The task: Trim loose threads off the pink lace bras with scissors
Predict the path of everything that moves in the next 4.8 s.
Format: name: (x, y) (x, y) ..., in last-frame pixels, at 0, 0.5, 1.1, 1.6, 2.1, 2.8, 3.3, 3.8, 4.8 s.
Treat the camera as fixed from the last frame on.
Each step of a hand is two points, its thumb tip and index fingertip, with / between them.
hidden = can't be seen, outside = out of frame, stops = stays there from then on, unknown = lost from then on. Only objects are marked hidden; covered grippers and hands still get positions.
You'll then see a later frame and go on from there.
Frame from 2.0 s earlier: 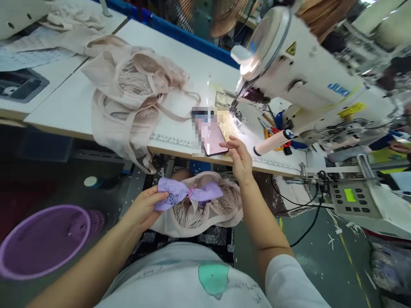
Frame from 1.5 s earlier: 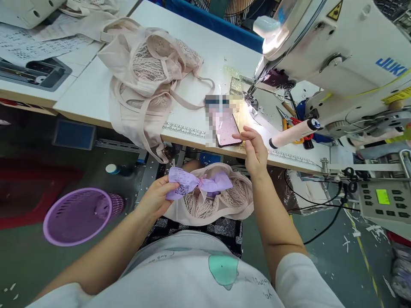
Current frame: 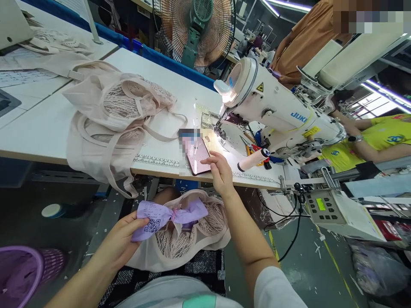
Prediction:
left hand: (156, 220)/(155, 211) (154, 221)/(153, 212) (153, 219)/(153, 208) (155, 220)/(154, 210) (156, 218)/(155, 210) (157, 220)/(158, 209) (155, 224)/(158, 214) (155, 225)/(157, 215) (164, 237)/(164, 234)
right hand: (213, 165)/(205, 162) (210, 168)/(201, 167) (212, 158)/(204, 154) (210, 160)/(202, 156) (216, 163)/(207, 159) (210, 166)/(202, 166) (218, 165)/(210, 163) (219, 164)/(210, 162) (199, 153)/(196, 146)

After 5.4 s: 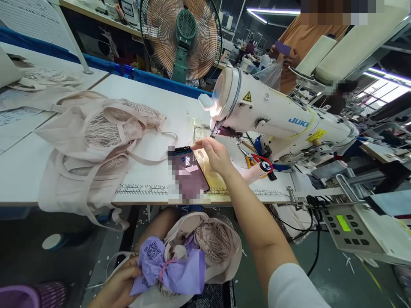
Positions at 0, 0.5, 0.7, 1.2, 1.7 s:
right hand: (204, 143)/(196, 148) (203, 146)/(196, 152) (204, 147)/(197, 155) (198, 153)/(197, 139) (197, 154)/(198, 141)

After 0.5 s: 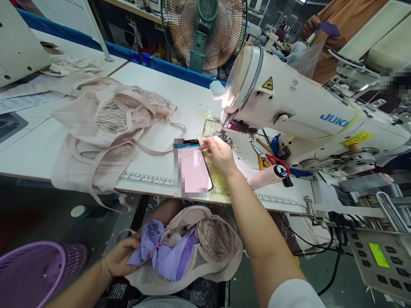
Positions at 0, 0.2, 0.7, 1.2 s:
right hand: (209, 140)/(202, 146) (209, 142)/(202, 149) (203, 148)/(204, 133) (202, 149)/(205, 135)

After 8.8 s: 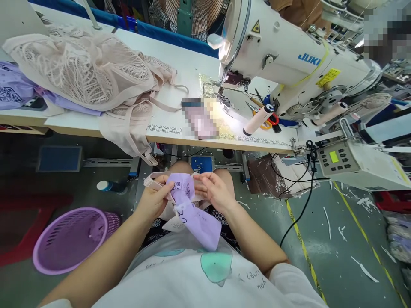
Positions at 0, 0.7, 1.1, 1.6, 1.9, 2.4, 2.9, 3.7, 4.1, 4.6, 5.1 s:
pink lace bra bundle with purple QR tag and white label: (187, 208) (189, 198) (181, 194) (180, 185) (180, 180) (189, 173) (192, 176) (191, 178) (182, 176) stops
left hand: (176, 183)/(171, 188) (181, 189)/(179, 181) (174, 181)/(172, 188) (170, 166)/(164, 174) (168, 161)/(162, 169) (180, 160)/(176, 169) (187, 159)/(181, 167) (184, 160)/(178, 169) (168, 154)/(163, 162) (165, 159)/(160, 166) (167, 158)/(162, 166)
right hand: (202, 178)/(203, 178) (198, 184)/(192, 171) (184, 188)/(182, 175) (194, 151)/(190, 150) (208, 86)/(203, 85) (192, 86)/(186, 88) (190, 93)/(185, 97) (191, 88)/(185, 95) (205, 99)/(198, 100) (205, 103)/(198, 106) (205, 101)/(198, 107)

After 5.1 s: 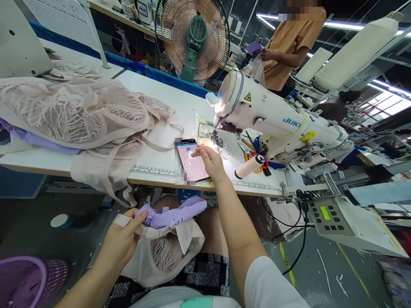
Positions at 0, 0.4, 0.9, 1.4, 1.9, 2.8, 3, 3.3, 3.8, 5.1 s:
pink lace bra bundle with purple QR tag and white label: (167, 240) (166, 240) (162, 243) (164, 243) (163, 244) (165, 242) (161, 248) (161, 247) (156, 248) (165, 239)
left hand: (150, 214)/(143, 221) (149, 216)/(141, 219) (145, 218)/(138, 223) (148, 216)/(139, 222) (146, 218)/(138, 225) (152, 221)/(147, 228) (153, 226)/(149, 231) (149, 230)/(148, 231) (147, 225)/(137, 232) (147, 214)/(144, 219)
right hand: (202, 149)/(194, 152) (220, 165)/(213, 161) (218, 165)/(211, 160) (213, 171)/(205, 170) (214, 172)/(207, 167) (203, 206)/(198, 201) (188, 224)/(182, 219) (180, 223)/(180, 212) (173, 226)/(170, 228) (204, 169)/(197, 164)

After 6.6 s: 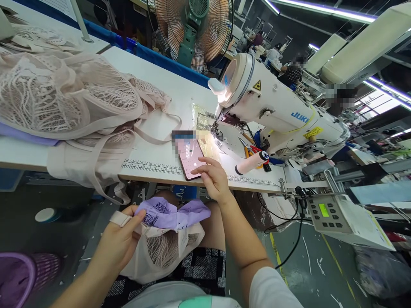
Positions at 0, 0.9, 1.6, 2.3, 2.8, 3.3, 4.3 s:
left hand: (151, 212)/(146, 216) (153, 210)/(148, 214) (149, 212)/(143, 216) (153, 221)/(146, 228) (155, 222)/(150, 229) (159, 217)/(153, 223) unknown
right hand: (204, 174)/(194, 175) (200, 170)/(192, 166) (214, 169)/(204, 171) (217, 170)/(210, 171) (212, 174)/(204, 173) (207, 175)/(197, 174) (203, 176)/(194, 176)

